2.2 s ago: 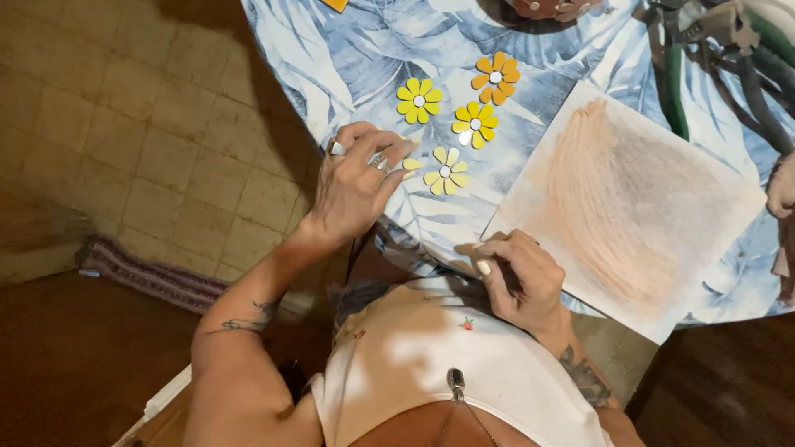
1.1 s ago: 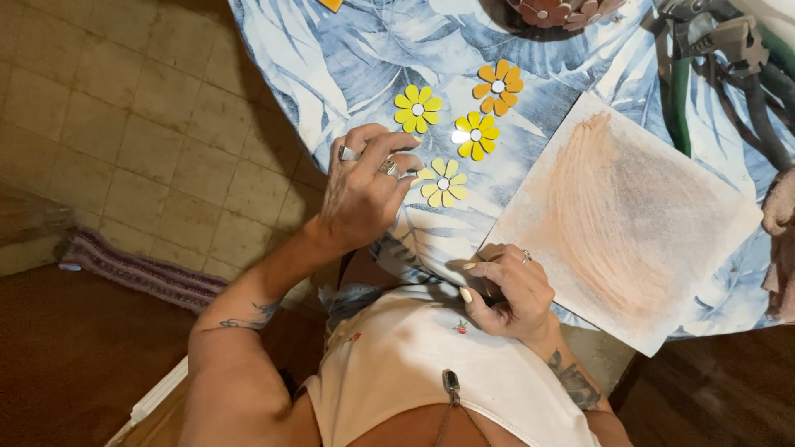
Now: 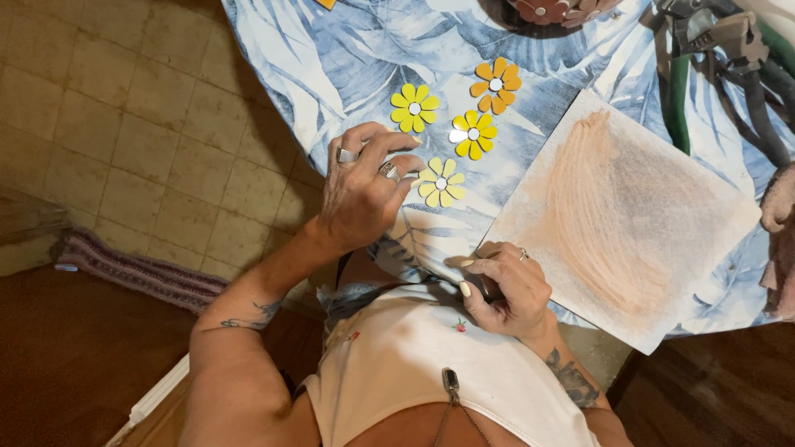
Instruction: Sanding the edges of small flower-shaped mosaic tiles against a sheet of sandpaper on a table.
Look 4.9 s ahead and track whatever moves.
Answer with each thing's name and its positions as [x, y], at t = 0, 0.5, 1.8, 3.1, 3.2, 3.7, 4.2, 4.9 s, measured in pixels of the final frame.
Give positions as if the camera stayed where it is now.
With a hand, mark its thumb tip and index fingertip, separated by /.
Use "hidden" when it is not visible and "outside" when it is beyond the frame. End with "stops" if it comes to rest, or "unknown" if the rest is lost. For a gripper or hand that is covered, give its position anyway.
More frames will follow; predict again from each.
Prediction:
pale yellow petal tile: [426, 190] [426, 190] hidden [587, 277] [591, 274] hidden hidden hidden
left hand: [415, 172]/[418, 166] [418, 199]/[411, 184] [560, 328]/[562, 317] [593, 325]/[627, 294] [578, 347]/[608, 316] [548, 366]/[591, 313] [538, 361]/[588, 308] [533, 360]/[589, 308]
right hand: [463, 283]/[467, 269] [463, 285]/[466, 270] [555, 303]/[532, 303] [628, 316]/[610, 317] [631, 307]/[615, 308] [602, 253]/[606, 258] [640, 332]/[645, 335] [632, 324]/[638, 328]

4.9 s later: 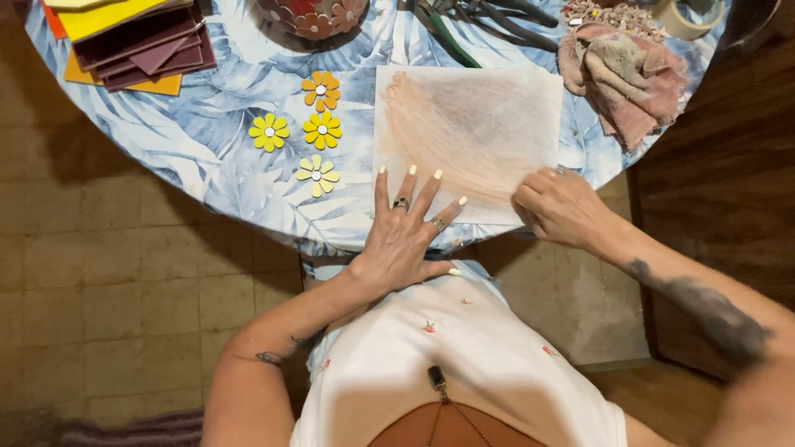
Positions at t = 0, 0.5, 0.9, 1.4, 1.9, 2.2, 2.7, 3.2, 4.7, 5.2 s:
pale yellow petal tile: hidden hidden [508, 174] [489, 177] [475, 187] [480, 188] hidden hidden hidden hidden
left hand: [455, 270]/[463, 201] [450, 268]/[462, 202] [473, 243]/[467, 182] [472, 190]/[485, 160] [479, 191]/[470, 185] [482, 227]/[469, 199] [455, 260]/[461, 208] [452, 261]/[462, 207] [453, 265]/[465, 211] [461, 267]/[469, 210]
right hand: [521, 205]/[528, 206] [481, 186]/[485, 186] [518, 176]/[518, 188] [496, 173]/[500, 194] [482, 176]/[480, 187] [483, 177]/[487, 189] [436, 146]/[448, 150] [515, 202]/[522, 207] [408, 130]/[409, 131] [577, 179]/[581, 177]

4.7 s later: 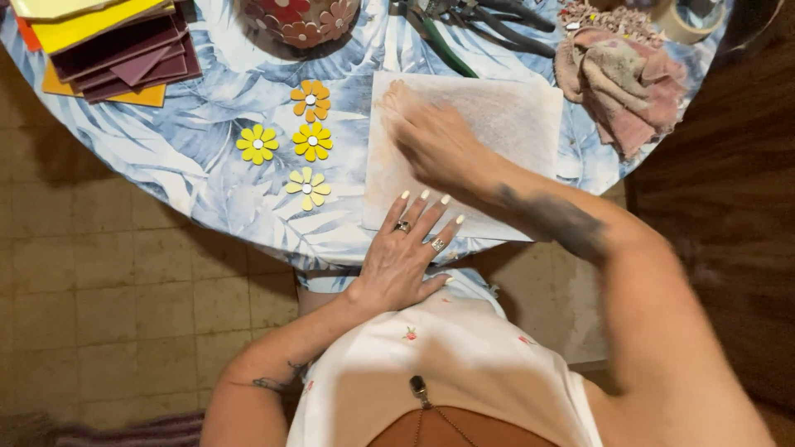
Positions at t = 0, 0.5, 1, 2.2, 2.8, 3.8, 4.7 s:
pale yellow petal tile: hidden hidden [482, 197] hidden hidden [446, 209] hidden
left hand: [447, 278]/[459, 224] [455, 281]/[463, 223] [470, 221]/[466, 184] [437, 273]/[433, 224] [428, 281]/[432, 225] [445, 220]/[442, 211] [420, 282]/[424, 233]
right hand: [400, 140]/[401, 140] [575, 190]/[578, 187] [488, 189]/[484, 207] [493, 216]/[500, 216] [478, 220]/[482, 219] [452, 211]/[459, 222] [446, 218]/[452, 211]

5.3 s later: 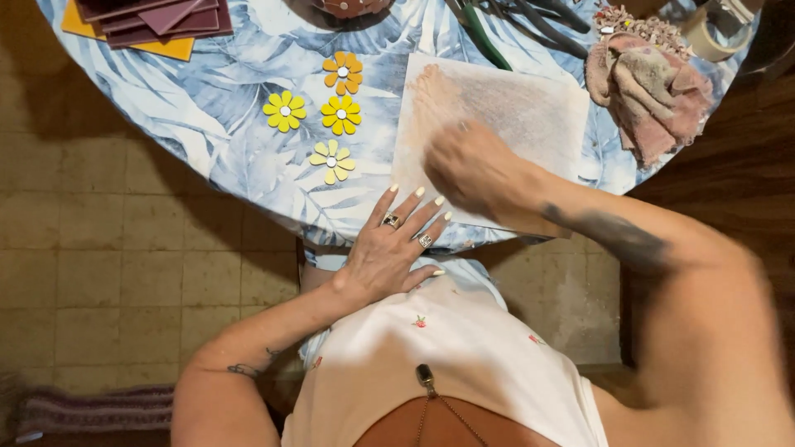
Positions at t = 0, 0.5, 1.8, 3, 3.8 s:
left hand: [438, 269]/[447, 219] [460, 227]/[454, 191] [477, 209]/[473, 198] [448, 271]/[456, 214] [442, 270]/[454, 215]
right hand: [426, 169]/[439, 171] [491, 186]/[500, 194] [482, 198]/[485, 209] [472, 195]/[488, 199] [465, 194]/[475, 195]

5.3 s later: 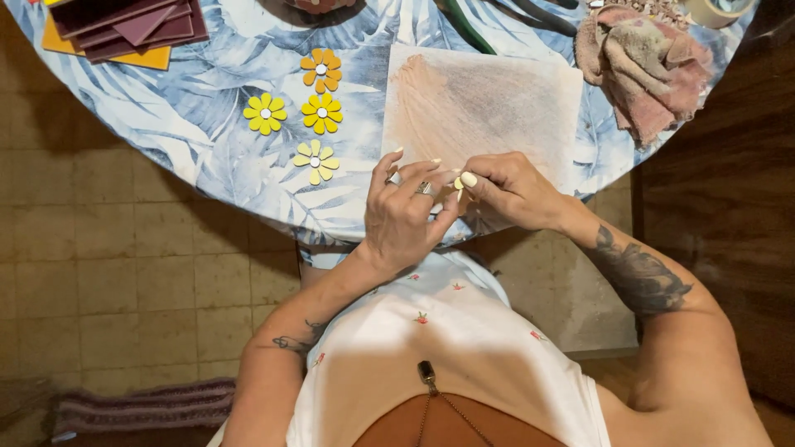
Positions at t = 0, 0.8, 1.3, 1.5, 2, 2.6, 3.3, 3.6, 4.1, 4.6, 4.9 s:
left hand: [453, 195]/[455, 176] [440, 255]/[441, 206] [443, 260]/[442, 207] [439, 261]/[441, 209] [445, 261]/[445, 206] [458, 197]/[453, 168] [462, 196]/[456, 184] [444, 248]/[442, 205] [436, 257]/[439, 205] stops
right hand: [461, 178]/[471, 200] [406, 133]/[416, 137] [506, 206]/[509, 208] [414, 156]/[428, 158] [544, 182]/[544, 179] [474, 171]/[481, 187] [468, 178]/[475, 191] [494, 195]/[504, 197] [433, 172]/[441, 169] [402, 108]/[412, 108] [497, 211]/[496, 206]

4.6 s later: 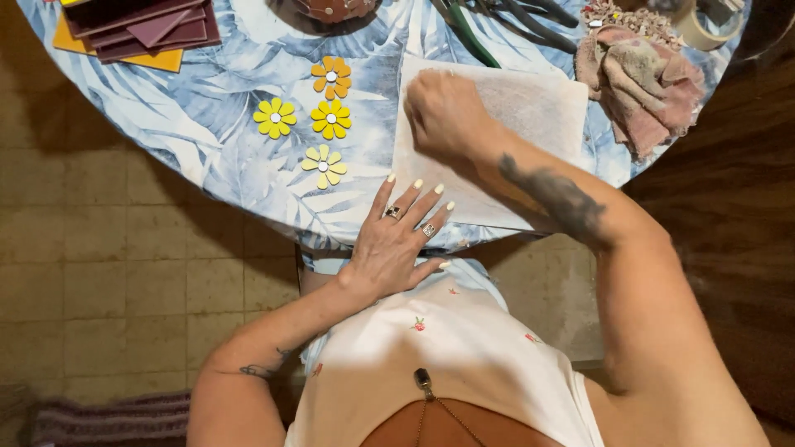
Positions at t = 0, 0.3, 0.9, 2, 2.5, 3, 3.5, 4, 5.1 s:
pale yellow petal tile: hidden hidden [490, 189] hidden hidden [481, 177] [481, 178] [473, 186] [468, 196]
left hand: [443, 260]/[450, 209] [446, 264]/[450, 208] [475, 209]/[466, 199] [448, 257]/[453, 212] [455, 262]/[460, 210] [474, 204]/[476, 167] [473, 200]/[478, 167] [478, 198]/[480, 169] [467, 201]/[476, 183]
right hand: [412, 113]/[422, 113] [503, 215]/[502, 211] [498, 184]/[503, 204] [435, 170]/[446, 167] [546, 207]/[542, 206] [487, 174]/[479, 197] [488, 172]/[486, 204] [479, 182]/[472, 206] [464, 195]/[463, 213]

